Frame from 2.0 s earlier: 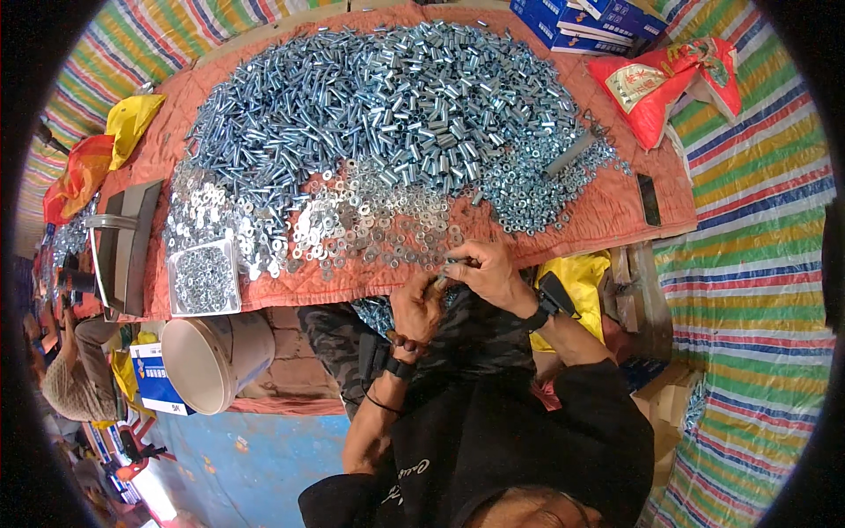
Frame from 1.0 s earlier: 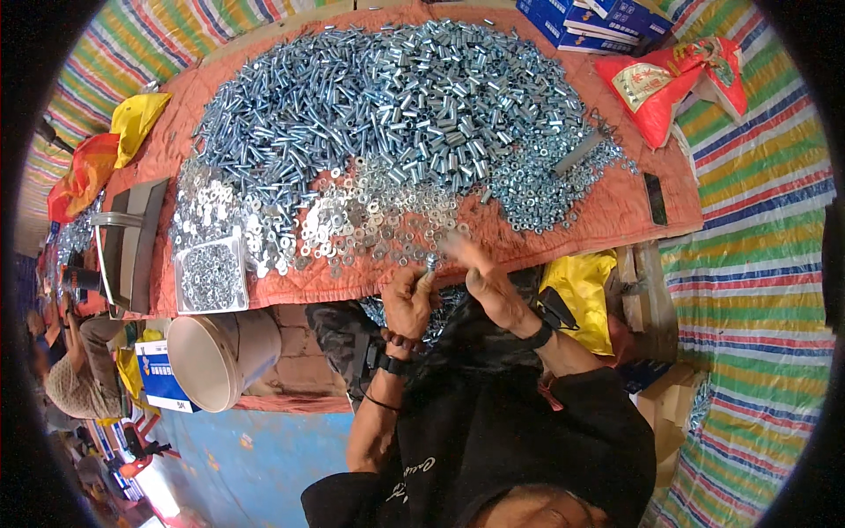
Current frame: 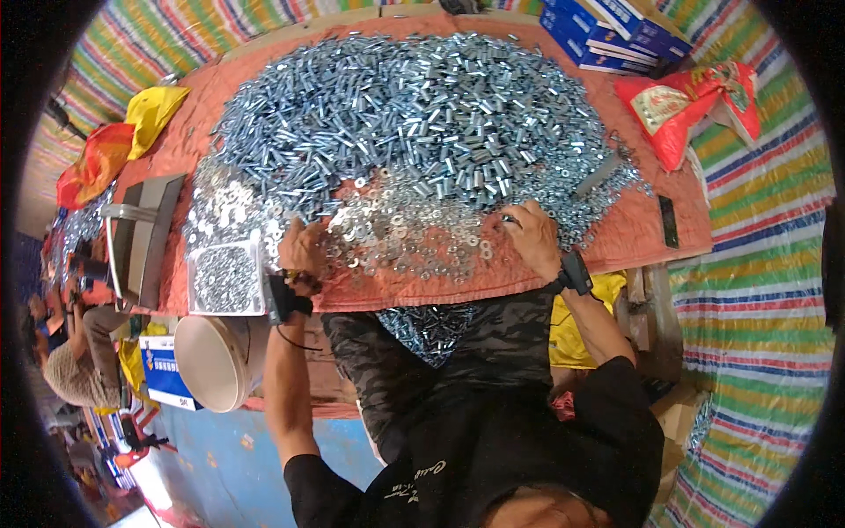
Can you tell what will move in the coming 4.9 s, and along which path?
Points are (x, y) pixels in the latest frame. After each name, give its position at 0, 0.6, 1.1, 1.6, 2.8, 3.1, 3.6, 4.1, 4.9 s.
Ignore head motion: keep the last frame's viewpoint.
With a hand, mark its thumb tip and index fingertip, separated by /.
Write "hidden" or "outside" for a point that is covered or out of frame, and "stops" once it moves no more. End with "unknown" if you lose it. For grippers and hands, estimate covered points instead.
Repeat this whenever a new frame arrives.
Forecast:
steel expansion bolt: hidden (408, 254) (442, 274) (455, 299) (472, 321) (475, 322) (474, 321) (469, 319) (465, 315)
short steel sleeve: hidden (477, 250) (465, 273) (457, 298) hidden hidden hidden hidden hidden
left hand: (320, 242)/(321, 227) (389, 249)/(392, 234) (426, 270)/(428, 258) (442, 301)/(447, 296) (475, 328)/(477, 327) (476, 327)/(478, 326) (473, 328)/(476, 329) (470, 325)/(474, 327) (468, 320)/(470, 321)
right hand: (510, 225)/(509, 209) (490, 252)/(477, 235) (472, 283)/(463, 263) (471, 295)/(468, 275) (497, 218)/(501, 204) (496, 244)/(495, 230) (512, 231)/(510, 224) (510, 251)/(511, 245) (490, 260)/(489, 250)

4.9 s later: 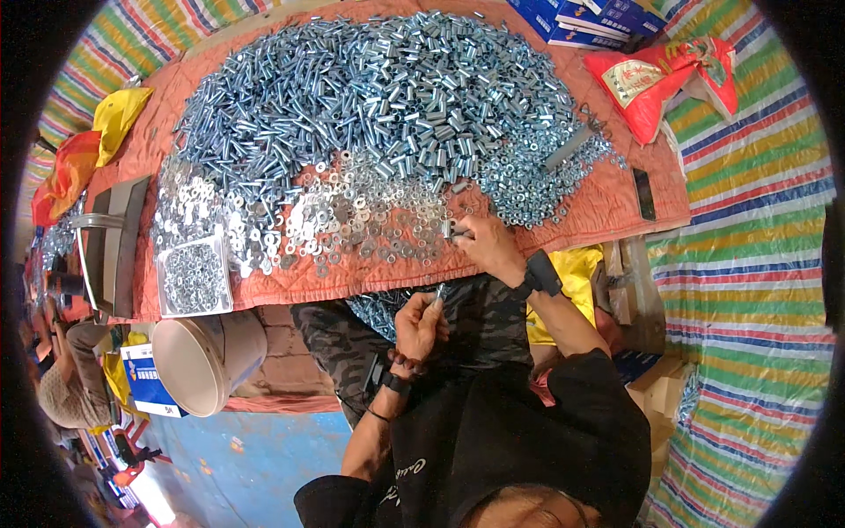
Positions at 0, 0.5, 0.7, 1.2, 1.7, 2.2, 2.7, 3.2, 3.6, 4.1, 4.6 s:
steel expansion bolt: (437, 297) (438, 284) (438, 285) (440, 285) (449, 287) (447, 280) (446, 286) (448, 295) (447, 292) (448, 305) (440, 290)
small hex nut: hidden hidden hidden hidden hidden hidden (450, 278) (452, 292) (452, 288) (451, 302) (443, 283)
left hand: (440, 301)/(443, 302) (439, 285)/(437, 285) (438, 287)/(436, 285) (440, 290)/(441, 289) (448, 295)/(451, 294) (448, 287)/(450, 288) (447, 293)/(450, 290) (450, 298)/(450, 295) (448, 298)/(449, 296) (445, 310)/(446, 316) (442, 295)/(444, 293)
right hand: (459, 239)/(458, 228) (456, 265)/(452, 271) (455, 269)/(455, 275) (461, 260)/(460, 262) (503, 229)/(509, 220) (478, 254)/(479, 255) (461, 285)/(452, 269) (463, 295)/(453, 283) (463, 293)/(455, 280) (463, 303)/(452, 292) (454, 308)/(462, 295)

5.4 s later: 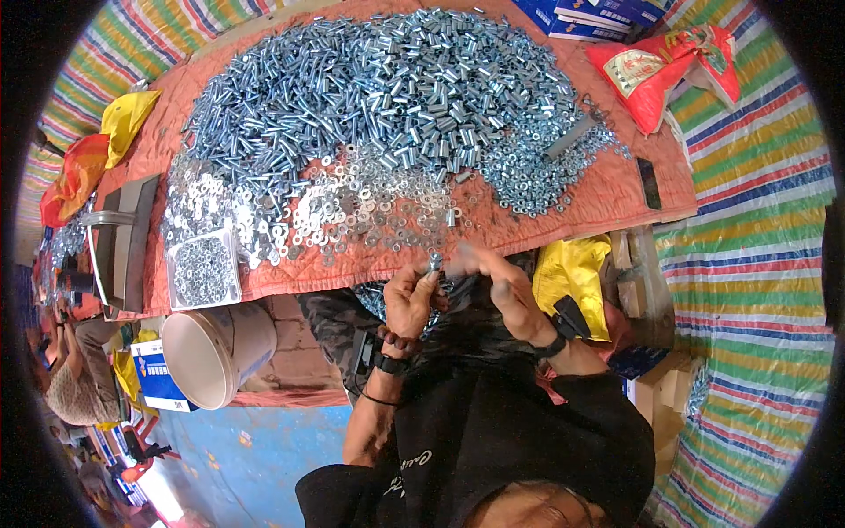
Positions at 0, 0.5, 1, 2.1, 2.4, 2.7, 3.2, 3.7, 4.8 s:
steel expansion bolt: hidden hidden hidden (409, 257) (420, 265) (430, 282) (442, 305) (427, 293) (431, 270)
short steel sleeve: (450, 216) (461, 214) (455, 218) (425, 258) hidden hidden hidden hidden hidden
flat steel washer: hidden hidden hidden hidden hidden hidden hidden (469, 222) (436, 265)
left hand: (433, 272)/(437, 271) (301, 232)/(300, 229) (279, 205)/(273, 206) (416, 261)/(417, 248) (413, 270)/(413, 250) (432, 285)/(430, 282) (433, 298)/(435, 312) (416, 289)/(425, 301) (421, 263)/(434, 271)
right hand: (503, 287)/(454, 256) (452, 217)/(461, 201) (461, 214)/(454, 197) (432, 266)/(429, 233) (429, 275)/(422, 241) (443, 298)/(430, 269) (470, 222)/(472, 214) (471, 223)/(474, 221) (443, 263)/(444, 255)

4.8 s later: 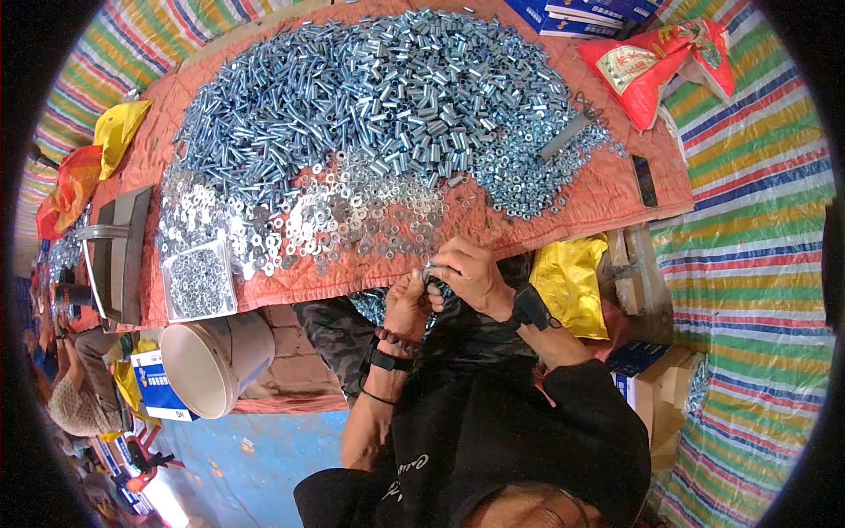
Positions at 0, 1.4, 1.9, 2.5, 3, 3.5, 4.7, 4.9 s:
steel expansion bolt: (425, 276) (436, 265) (438, 260) (435, 282) (430, 265) (430, 261) hidden hidden
small hex nut: hidden hidden (444, 251) (437, 276) (434, 259) (432, 254) hidden hidden
left hand: (415, 270)/(428, 277) (432, 267)/(439, 279) (431, 269)/(436, 278) (433, 287)/(438, 302) (425, 270)/(425, 270) (424, 266)/(429, 267) (431, 325)/(431, 321) (433, 321)/(429, 308)
right hand: (436, 270)/(436, 262) (494, 211)/(501, 211) (452, 254)/(447, 242) (449, 279)/(436, 269) (458, 244)/(456, 254) (481, 256)/(452, 219) (567, 140)/(581, 140) (569, 133)/(574, 134)

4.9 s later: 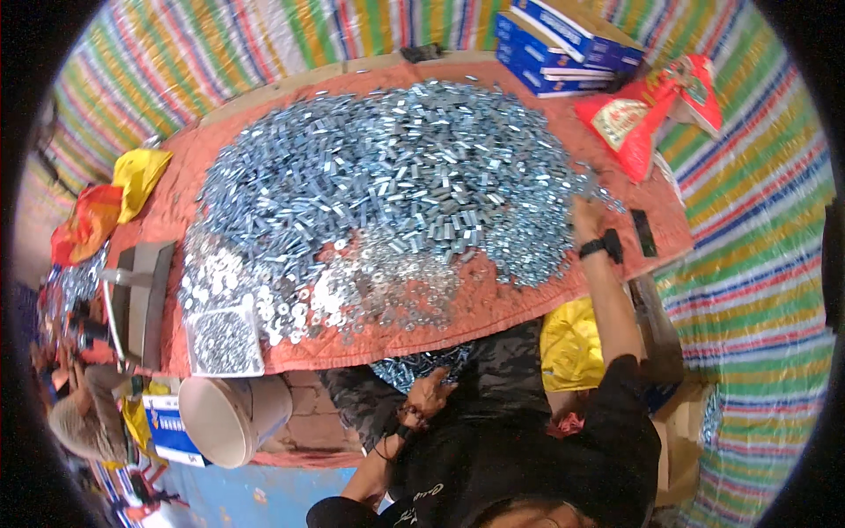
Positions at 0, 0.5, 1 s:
metal hand rake: (577, 201) (370, 156) (289, 138)
left hand: (451, 383)/(447, 371) (372, 199)/(354, 177) (299, 152)/(300, 160)
right hand: (573, 196)/(578, 197) (388, 200)/(393, 166) (295, 179)/(307, 150)

